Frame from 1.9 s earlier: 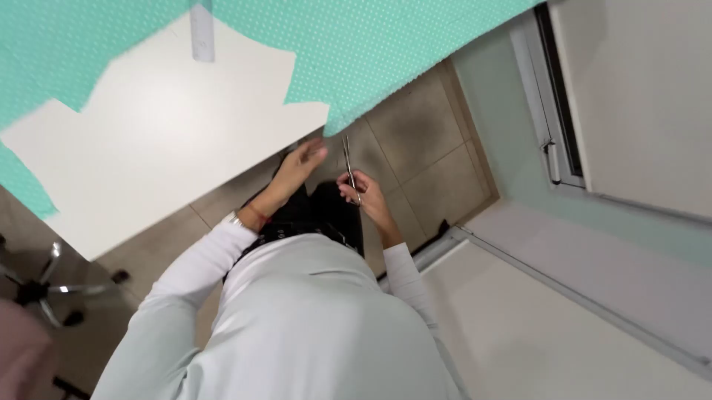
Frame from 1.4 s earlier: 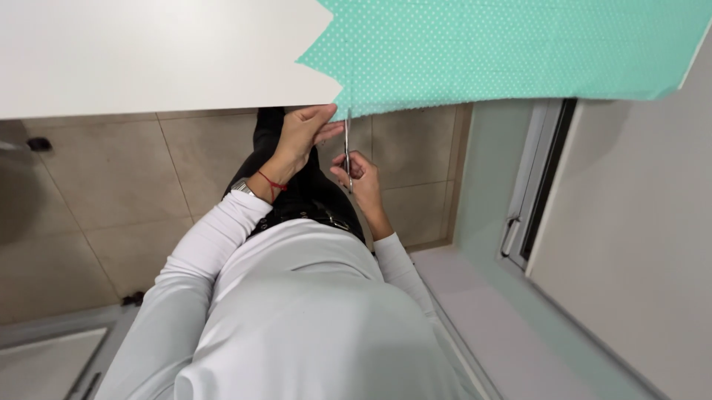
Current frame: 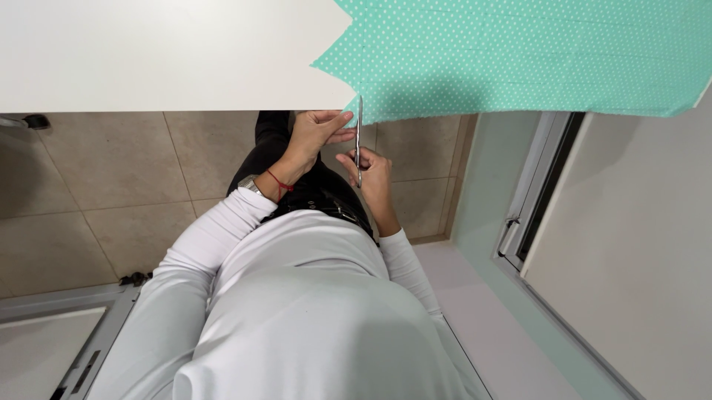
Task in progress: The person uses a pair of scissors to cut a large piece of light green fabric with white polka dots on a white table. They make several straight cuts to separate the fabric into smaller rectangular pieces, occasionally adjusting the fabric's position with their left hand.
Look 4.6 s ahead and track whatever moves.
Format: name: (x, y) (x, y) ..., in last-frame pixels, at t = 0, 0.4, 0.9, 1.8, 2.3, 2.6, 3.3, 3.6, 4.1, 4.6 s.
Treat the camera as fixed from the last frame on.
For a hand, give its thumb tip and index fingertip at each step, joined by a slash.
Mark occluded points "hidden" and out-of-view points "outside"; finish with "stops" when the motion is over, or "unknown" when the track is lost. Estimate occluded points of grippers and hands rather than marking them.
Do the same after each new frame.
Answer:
metal scissors: (358, 142) (359, 140) (361, 130) (364, 114) (366, 104) (367, 97) (367, 79) (366, 78) (367, 65) (367, 54)
light green polka-dot fabric: (501, 58) (501, 53) (503, 47) (511, 38) (511, 35) (510, 33) (511, 28) stops
right hand: (338, 155)/(345, 161) (340, 153)/(348, 163) (341, 145)/(348, 157) (345, 129)/(350, 141) (347, 118)/(350, 131) (350, 111)/(351, 122) (346, 87)/(347, 108) (350, 90)/(351, 109) (344, 72)/(351, 100) (345, 61)/(352, 90)

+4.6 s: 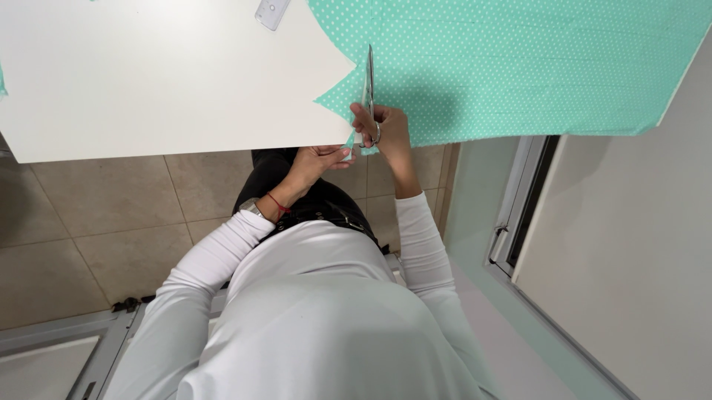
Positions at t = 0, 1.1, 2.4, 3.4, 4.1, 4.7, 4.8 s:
metal scissors: (370, 96) (373, 71) (377, 38) (449, 181) (500, 185) (506, 176) (510, 176)
light green polka-dot fabric: (498, 69) (498, 62) (491, 55) (501, 56) (459, 97) (459, 97) (524, 100)
left hand: (350, 151)/(350, 148) (350, 154)/(350, 151) (350, 154)/(350, 150) (180, 53)/(167, 36) (479, 162)/(470, 148) (512, 141)/(501, 145) (515, 142)/(505, 145)
right hand: (351, 103)/(357, 127) (352, 77)/(359, 105) (356, 39)/(359, 74) (435, 189)/(429, 194) (491, 194)/(486, 191) (495, 189)/(492, 187) (500, 192)/(496, 190)

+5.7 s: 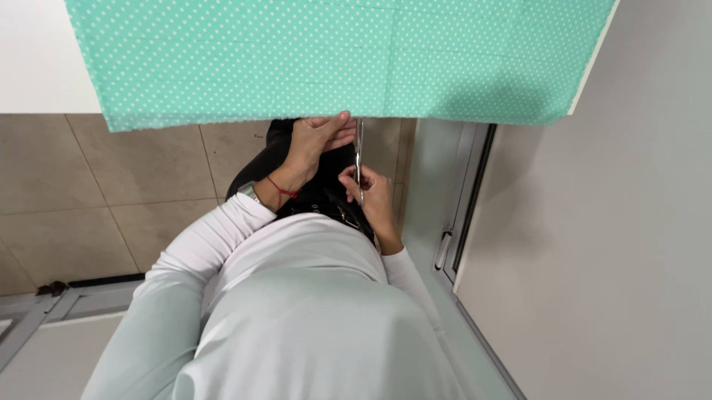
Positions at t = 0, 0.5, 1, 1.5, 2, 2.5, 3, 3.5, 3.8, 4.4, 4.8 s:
metal scissors: (358, 160) (358, 143) (358, 148) (357, 133) (360, 134) (359, 125) (362, 116) (362, 104) (364, 97) (364, 89) (364, 81)
light green polka-dot fabric: (339, 59) (341, 60) (337, 57) (333, 54) (329, 53) (325, 50) (324, 47) (327, 47) (327, 45) stops
right hand: (340, 175)/(342, 177) (334, 158)/(342, 161) (336, 163)/(342, 170) (332, 145)/(341, 161) (337, 149)/(344, 163) (336, 137)/(343, 154) (339, 128)/(345, 147) (338, 116)/(344, 139) (341, 105)/(345, 132) (340, 96)/(346, 125) (337, 90)/(345, 117)

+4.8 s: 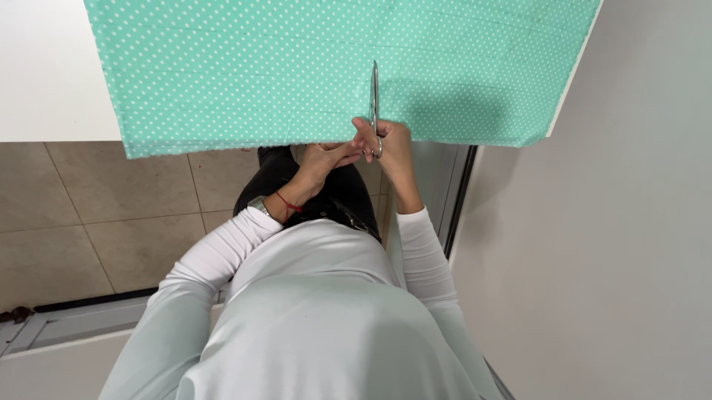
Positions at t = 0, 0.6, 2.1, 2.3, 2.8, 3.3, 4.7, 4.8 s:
metal scissors: (375, 109) (377, 96) (383, 62) (384, 55) (385, 45) (385, 34) outside outside
light green polka-dot fabric: (340, 72) (343, 72) (342, 76) (342, 74) (343, 72) (344, 67) outside outside
left hand: (359, 141)/(358, 144) (361, 143)/(359, 145) (356, 143)/(359, 146) (356, 144)/(359, 145) (356, 144)/(359, 145) (355, 144)/(359, 146) (383, 105)/(378, 61) (400, 87)/(392, 40)
right hand: (350, 117)/(356, 141) (355, 104)/(360, 129) (359, 69)/(361, 100) (360, 57)/(361, 93) (359, 43)/(362, 80) (359, 29)/(362, 68) (402, 8)/(406, 42) (408, 10)/(417, 38)

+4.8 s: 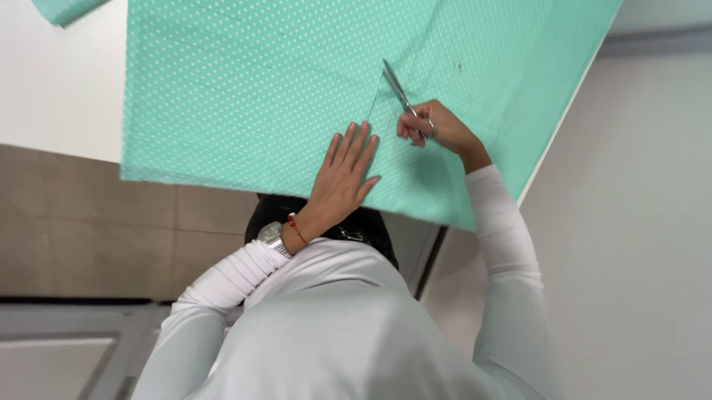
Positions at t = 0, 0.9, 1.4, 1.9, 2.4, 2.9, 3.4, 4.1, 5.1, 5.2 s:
metal scissors: (405, 100) (434, 72) (430, 69) (422, 67) (419, 64) (409, 61) (405, 59) (398, 56) (381, 50) (377, 47)
left hand: (379, 173)/(378, 135) (409, 129)/(389, 92) (412, 109)/(392, 74) (410, 109)/(392, 75) (410, 109)/(392, 76) (407, 110)/(392, 78) (398, 113)/(383, 80) (370, 119)/(362, 88) stops
right hand: (396, 115)/(402, 136) (445, 100)/(452, 91) (439, 103)/(450, 96) (429, 101)/(438, 94) (426, 98)/(437, 93) (414, 96)/(428, 89) (412, 93)/(423, 88) (405, 91)/(417, 85) (386, 84)/(402, 78) (381, 82)/(396, 77)

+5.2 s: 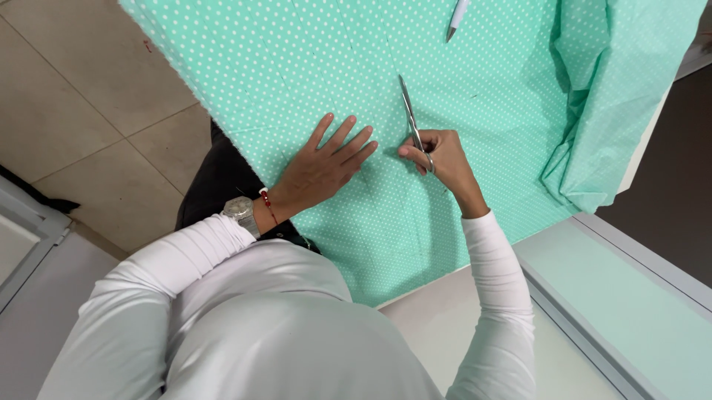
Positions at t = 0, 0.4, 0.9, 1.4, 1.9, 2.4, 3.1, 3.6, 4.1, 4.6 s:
metal scissors: (415, 127) (413, 123) (409, 110) (408, 98) (406, 86) (403, 75) (400, 56) (397, 57) (393, 41) (388, 27)
left hand: (360, 164)/(381, 142) (359, 163)/(379, 142) (358, 164)/(379, 142) (358, 163)/(379, 143) (358, 163)/(377, 142) (359, 164)/(376, 142) (363, 145)/(373, 126) (344, 100)/(347, 49) (343, 101)/(348, 53) (343, 101)/(349, 55)
right hand: (395, 150)/(405, 157) (395, 150)/(407, 154) (389, 136)/(400, 143) (387, 124)/(399, 132) (386, 113)/(398, 122) (381, 104)/(397, 116) (379, 84)/(393, 99) (376, 85)/(392, 98) (371, 69)/(392, 89) (364, 53)/(391, 79)

